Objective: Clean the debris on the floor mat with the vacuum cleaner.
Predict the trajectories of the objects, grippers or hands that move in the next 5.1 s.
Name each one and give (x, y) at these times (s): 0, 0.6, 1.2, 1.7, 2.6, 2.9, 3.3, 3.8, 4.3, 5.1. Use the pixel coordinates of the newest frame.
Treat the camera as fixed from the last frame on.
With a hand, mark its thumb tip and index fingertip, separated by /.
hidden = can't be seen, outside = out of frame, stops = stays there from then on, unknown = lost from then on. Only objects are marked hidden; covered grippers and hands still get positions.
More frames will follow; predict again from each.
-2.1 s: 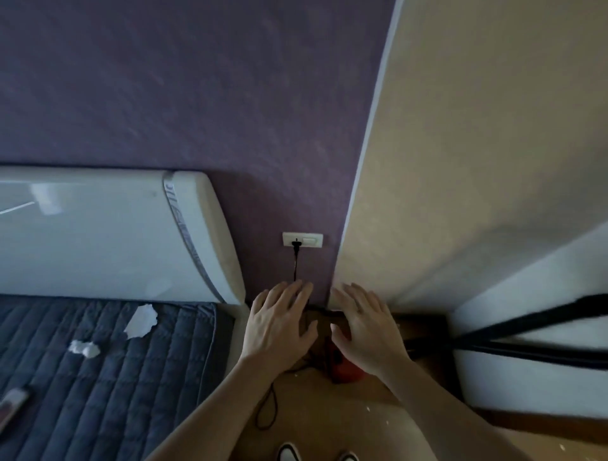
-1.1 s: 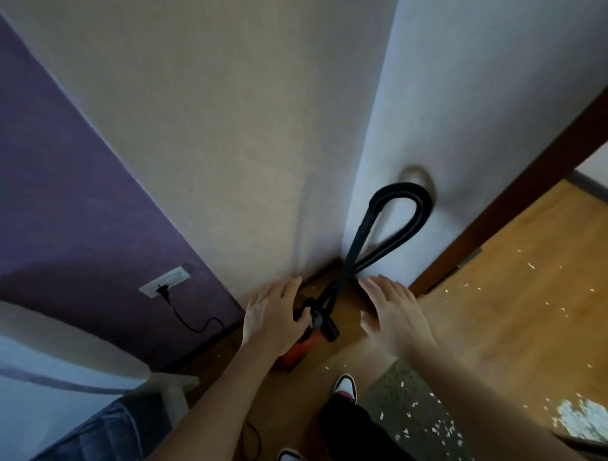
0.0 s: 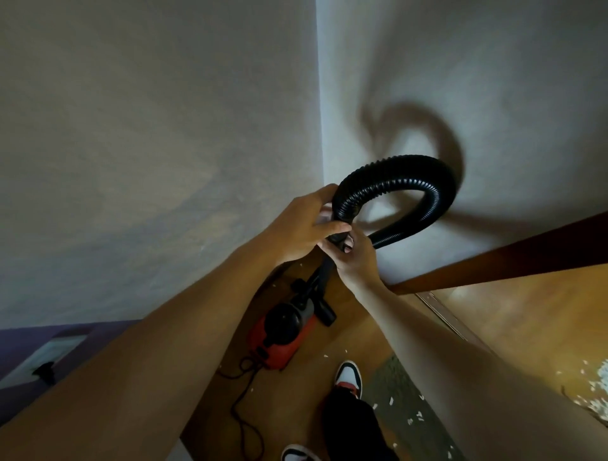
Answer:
black vacuum wand with hose and floor nozzle: (332, 255) (347, 286) (386, 439) outside outside outside outside outside outside outside
left hand: (347, 223)/(349, 201) (350, 251)/(349, 220) (345, 406)/(336, 366) outside outside outside outside outside outside (265, 415)/(267, 389)
right hand: (316, 240)/(325, 234) (324, 271)/(333, 258) (347, 420)/(351, 385) outside outside outside outside outside outside outside

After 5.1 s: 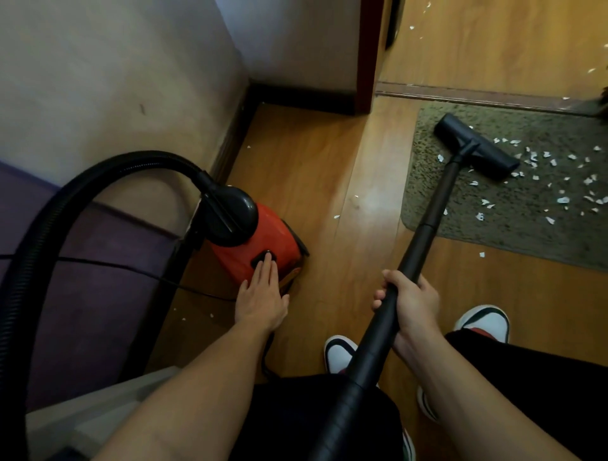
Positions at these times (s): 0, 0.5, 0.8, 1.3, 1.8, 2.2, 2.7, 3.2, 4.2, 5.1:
black vacuum wand with hose and floor nozzle: (412, 262) (412, 262) (410, 262) (443, 254) (440, 271) (422, 283) (445, 243) (470, 283) (379, 373) (459, 344)
left hand: (287, 292)/(269, 258) (298, 291)/(268, 254) (320, 273)/(292, 248) (428, 322)/(420, 329) (429, 338)/(413, 348) (410, 365)/(398, 373) (441, 306)/(428, 323) (462, 355)/(448, 370) outside (446, 445)/(431, 459)
right hand: (379, 274)/(386, 270) (381, 274)/(388, 276) (378, 273)/(384, 272) (411, 257)/(415, 249) (403, 280)/(408, 269) (383, 293)/(387, 282) (408, 253)/(416, 247) (426, 289)/(433, 280) (336, 366)/(354, 345) (407, 334)/(415, 324)

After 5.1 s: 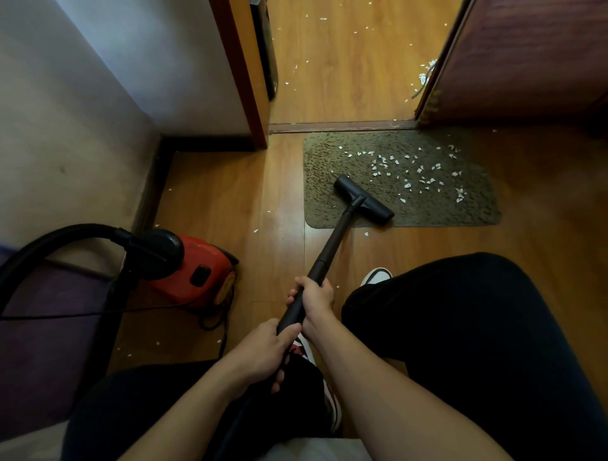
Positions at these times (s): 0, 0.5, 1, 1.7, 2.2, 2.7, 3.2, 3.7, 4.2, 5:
black vacuum wand with hose and floor nozzle: (316, 275) (288, 289) (331, 263) (319, 261) (309, 269) (327, 233) (332, 229) (309, 259) (331, 230) (350, 197)
left hand: (301, 322)/(297, 336) (271, 342)/(272, 353) (320, 308)/(318, 321) (315, 301)/(314, 311) (306, 308)/(305, 319) (327, 265)/(327, 275) (332, 261)/(333, 272) (306, 298)/(306, 308) (331, 261)/(330, 273) (350, 222)/(349, 235)
right hand: (295, 285)/(303, 280) (267, 299)/(276, 290) (312, 275)/(318, 271) (303, 272)/(307, 269) (292, 280)/(298, 277) (312, 246)/(316, 243) (315, 243)/(321, 240) (290, 271)/(296, 267) (312, 241)/(316, 239) (335, 209)/(338, 209)

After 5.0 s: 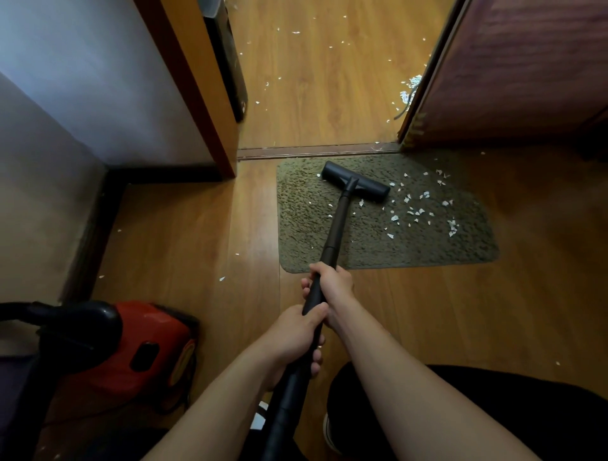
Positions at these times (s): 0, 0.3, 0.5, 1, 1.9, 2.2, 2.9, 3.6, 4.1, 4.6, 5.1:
black vacuum wand with hose and floor nozzle: (328, 260) (320, 283) (313, 314) (353, 356) (420, 292) (400, 304) (348, 321) (360, 267) (330, 306) (303, 336) (326, 283)
left hand: (327, 305)/(328, 319) (318, 340)/(319, 351) (308, 382)/(307, 390) (353, 445)/(343, 443) (427, 345)/(410, 350) (403, 364)/(397, 375) (348, 394)/(345, 408) (362, 306)/(361, 325) (329, 364)/(326, 374) (297, 410)/(292, 418) (325, 336)/(321, 347)
right hand: (310, 271)/(314, 271) (300, 294)/(305, 296) (293, 323)/(296, 322) (327, 359)/(331, 356) (390, 293)/(390, 294) (374, 310)/(373, 307) (323, 328)/(325, 323) (339, 273)/(342, 277) (308, 316)/(312, 313) (283, 340)/(290, 339) (304, 289)/(309, 293)

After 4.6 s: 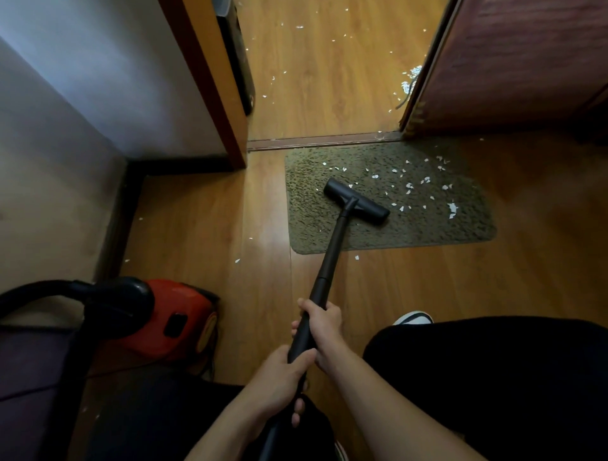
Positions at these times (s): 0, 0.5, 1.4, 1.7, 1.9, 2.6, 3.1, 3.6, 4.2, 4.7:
black vacuum wand with hose and floor nozzle: (318, 296) (337, 252) (323, 290) (362, 299) (400, 291) (453, 249) (421, 269) (411, 289) (434, 272) (379, 282)
left hand: (316, 350)/(312, 359) (338, 293)/(334, 304) (315, 343)/(313, 352) (353, 350)/(348, 364) (391, 337)/(383, 350) (446, 281)/(439, 297) (416, 309)/(410, 322) (405, 334)/(397, 349) (429, 311)/(421, 325) (375, 329)/(367, 348)
right hand: (300, 301)/(306, 302) (316, 260)/(321, 264) (302, 295)/(306, 300) (340, 304)/(340, 310) (373, 295)/(374, 302) (424, 251)/(424, 258) (395, 270)/(392, 276) (384, 287)/(385, 294) (407, 272)/(404, 277) (354, 284)/(355, 288)

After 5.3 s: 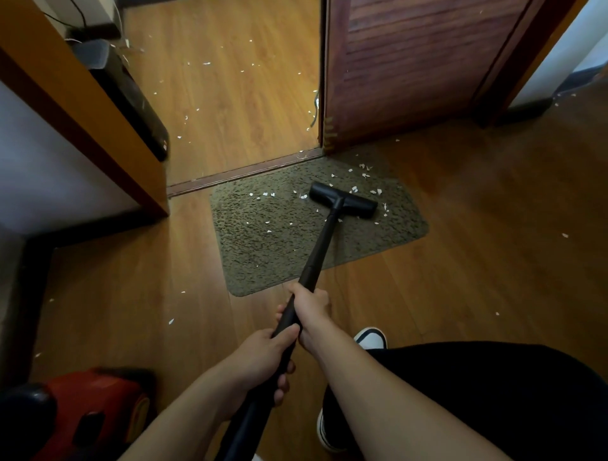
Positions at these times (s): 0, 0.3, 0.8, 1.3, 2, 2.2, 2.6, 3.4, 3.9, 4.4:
black vacuum wand with hose and floor nozzle: (307, 281) (322, 257) (310, 292) (314, 325) (352, 278) (353, 256) (355, 237) (342, 310) (355, 276) (347, 287)
left hand: (301, 327)/(302, 344) (318, 297)/(320, 318) (303, 343)/(301, 363) (304, 389)/(301, 414) (343, 325)/(338, 343) (343, 296)/(340, 313) (346, 269)/(345, 281) (331, 365)/(327, 386) (345, 321)/(340, 341) (337, 337)/(334, 356)
right hand: (286, 289)/(289, 296) (302, 266)/(304, 274) (293, 299)/(295, 303) (293, 333)/(293, 340) (334, 284)/(334, 291) (332, 259)/(333, 268) (333, 245)/(335, 250) (322, 313)/(325, 318) (333, 280)/(335, 286) (324, 291)/(328, 298)

